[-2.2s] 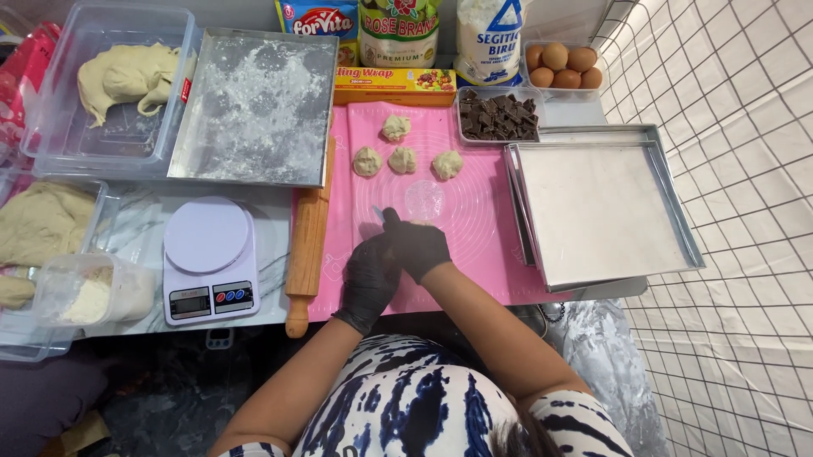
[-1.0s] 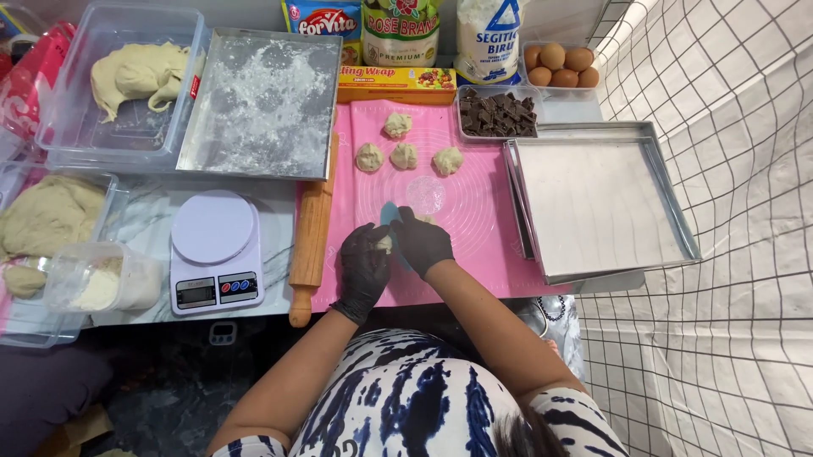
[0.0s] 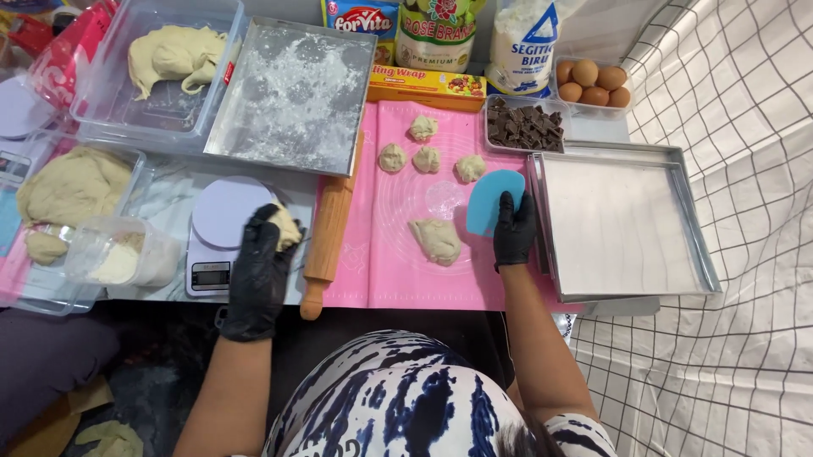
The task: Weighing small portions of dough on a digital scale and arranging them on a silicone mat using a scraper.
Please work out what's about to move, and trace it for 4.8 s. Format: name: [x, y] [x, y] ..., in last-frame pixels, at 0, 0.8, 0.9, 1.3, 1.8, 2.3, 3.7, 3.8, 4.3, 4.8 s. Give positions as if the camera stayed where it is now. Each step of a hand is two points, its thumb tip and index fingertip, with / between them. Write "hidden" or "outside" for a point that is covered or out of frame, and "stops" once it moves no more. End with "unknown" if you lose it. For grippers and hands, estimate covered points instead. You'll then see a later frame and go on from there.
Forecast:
blue plastic dough scraper: [494, 203] [494, 207] [495, 205] [494, 206] [496, 206] [494, 205] [401, 242] [397, 240] [401, 247] [406, 254]
small dough portion: [285, 228] [228, 215] [228, 215] [228, 215] [228, 215] [219, 210] [382, 264] [380, 263] [377, 258] [374, 251]
left hand: [273, 226]/[273, 207] [155, 183]/[139, 154] [122, 191]/[110, 162] [130, 218]/[116, 196] [255, 221]/[200, 184] [227, 203]/[205, 189] [396, 265]/[389, 251] [396, 264]/[388, 251] [385, 262]/[382, 245] [380, 251]/[375, 238]
right hand: [506, 193]/[523, 189] [508, 203]/[521, 193] [508, 201]/[512, 195] [508, 201]/[511, 196] [505, 198]/[523, 193] [507, 199]/[525, 192] [403, 242]/[413, 226] [400, 247]/[405, 229] [387, 254]/[383, 229] [403, 251]/[414, 232]

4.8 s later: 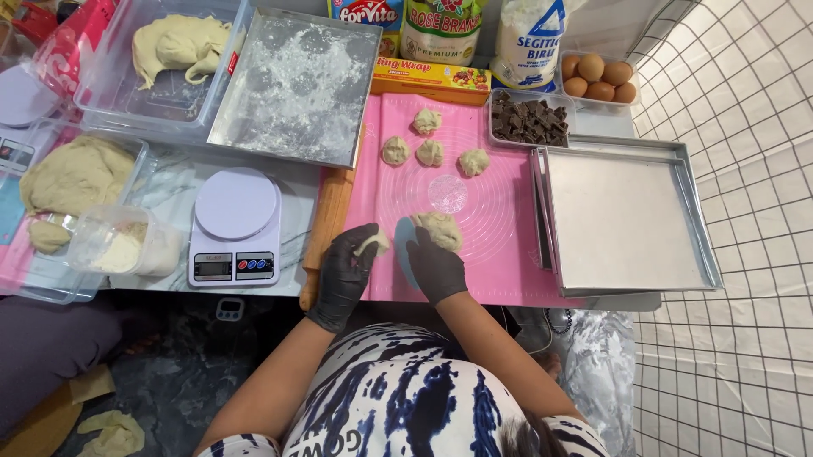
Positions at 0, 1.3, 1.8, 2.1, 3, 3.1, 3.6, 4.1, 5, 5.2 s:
blue plastic dough scraper: [405, 248] [406, 249] [406, 249] [406, 249] [442, 236] [479, 229] [499, 246] [492, 252] stops
small dough portion: [372, 244] [233, 201] [228, 205] [242, 204] [242, 204] [242, 204] [245, 205] [250, 209] [402, 191] [397, 195]
left hand: [378, 244]/[374, 232] [221, 182]/[229, 169] [194, 167]/[228, 182] [189, 162]/[203, 154] [140, 189]/[149, 174] [179, 190]/[168, 176] [265, 215]/[230, 183] [261, 214]/[243, 193] [404, 196]/[406, 175] [406, 210]/[406, 166]
right hand: [402, 245]/[414, 226] [409, 246]/[422, 230] [404, 248]/[416, 230] [412, 256]/[416, 236] [457, 243]/[468, 229] [494, 234]/[504, 223] [516, 243]/[528, 239] [509, 248]/[519, 243] stops

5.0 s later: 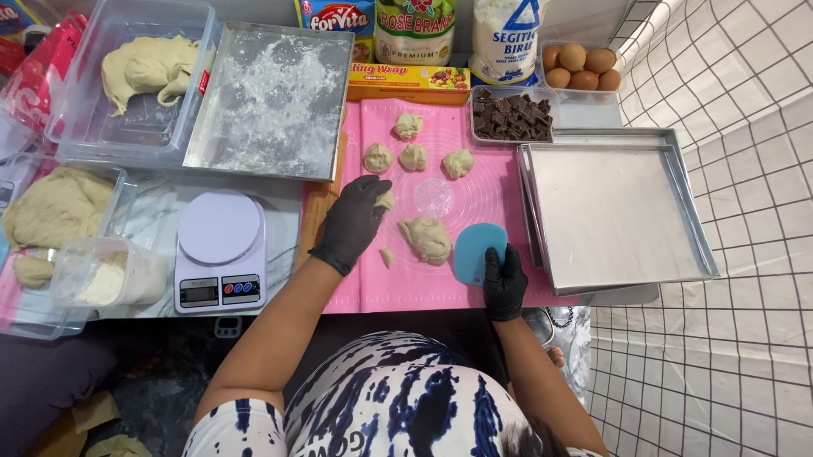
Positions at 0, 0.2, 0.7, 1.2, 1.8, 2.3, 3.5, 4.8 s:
blue plastic dough scraper: [479, 253] [477, 254] [478, 252] [478, 250] [478, 250] [483, 249] [417, 240] [412, 241]
left hand: [385, 204]/[386, 183] [389, 219]/[385, 173] [372, 235]/[375, 204] [387, 267]/[390, 251] [418, 239]/[413, 227] [429, 269]/[412, 215] [419, 276]/[394, 232] [414, 271]/[377, 229]
right hand: [493, 250]/[503, 243] [493, 250]/[503, 244] [493, 250]/[504, 243] [493, 247]/[504, 239] [495, 247]/[503, 240] [501, 249]/[508, 240] [424, 226]/[425, 238] [419, 244]/[423, 235]

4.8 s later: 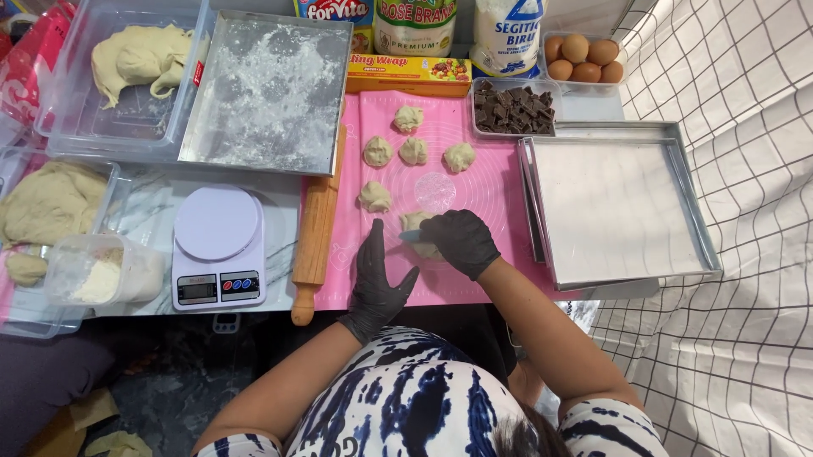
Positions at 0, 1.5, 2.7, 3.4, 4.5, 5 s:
blue plastic dough scraper: [414, 236] hidden [415, 247] [437, 266] [412, 248] [434, 257]
left hand: [418, 267]/[380, 225] [419, 268]/[362, 225] [421, 271]/[371, 226] [429, 275]/[374, 227] [429, 282]/[376, 228] [432, 287]/[377, 230]
right hand: [422, 240]/[425, 230] [406, 257]/[406, 262] [427, 247]/[423, 236] [443, 273]/[440, 260] [428, 246]/[423, 240] [416, 250]/[415, 245]

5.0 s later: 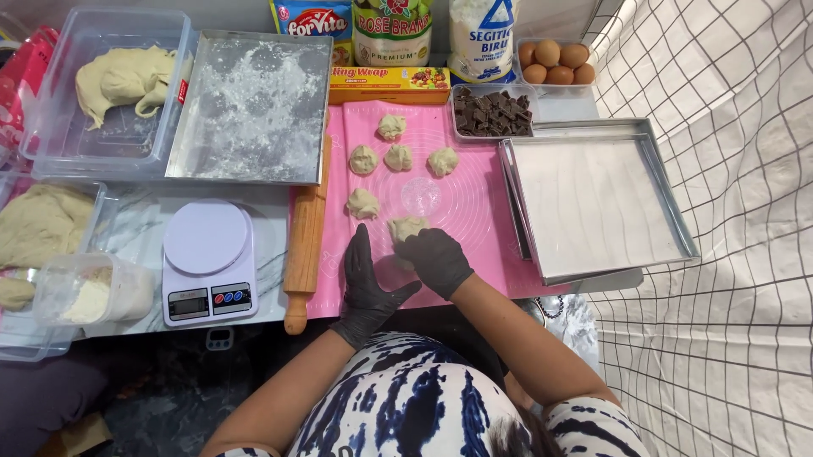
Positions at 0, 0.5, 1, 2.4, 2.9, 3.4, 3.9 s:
blue plastic dough scraper: [425, 258] [449, 267] [440, 258] [472, 228] stops
small dough portion: [404, 261] [424, 265] [408, 271] [217, 276] [161, 271] [156, 277] [192, 244]
left hand: [424, 287]/[366, 233] [427, 287]/[395, 233] [431, 289]/[411, 255] [179, 271]/[199, 242] [143, 270]/[130, 250] [133, 274]/[134, 252] [224, 235]/[191, 207]
right hand: [407, 253]/[406, 248] [466, 274]/[467, 258] [447, 260]/[462, 247] [482, 226]/[496, 222] [482, 229]/[495, 223] stops

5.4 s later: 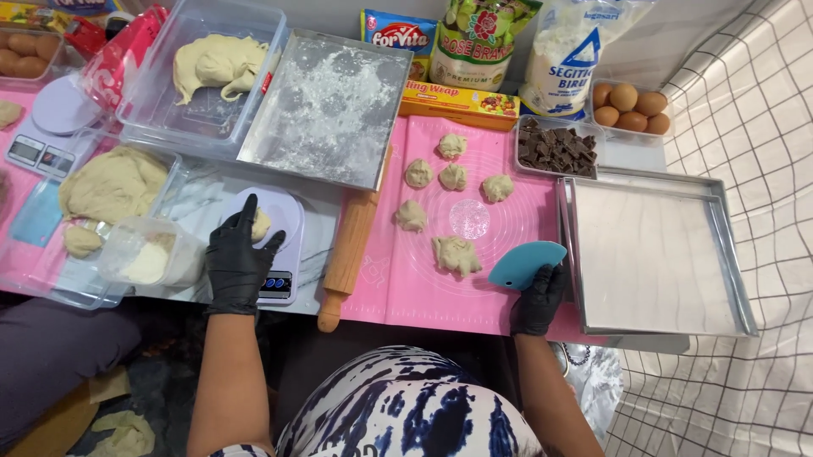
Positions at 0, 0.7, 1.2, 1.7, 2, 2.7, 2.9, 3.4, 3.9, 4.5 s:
blue plastic dough scraper: [525, 264] [512, 253] [468, 264] [452, 270] [448, 259] [474, 271] [501, 259] [440, 273] [450, 269] [455, 265]
small dough portion: [258, 225] [349, 251] [417, 289] [414, 286] [414, 282] [414, 269] stops
left hand: [281, 233]/[251, 197] [358, 260]/[348, 227] [426, 299]/[425, 277] [426, 296]/[423, 272] [428, 299]/[418, 262] [428, 297]/[413, 258] [428, 299]/[421, 264] [407, 286]/[376, 241] [416, 281]/[398, 248] [414, 283]/[395, 247]
right hand: [549, 267]/[563, 261] [518, 252]/[532, 242] [489, 261]/[476, 254] [468, 269]/[456, 258] [465, 260]/[457, 248] [482, 271]/[487, 252] [507, 257]/[515, 248] [460, 275]/[453, 264] [462, 266]/[467, 264] [469, 266]/[472, 261]

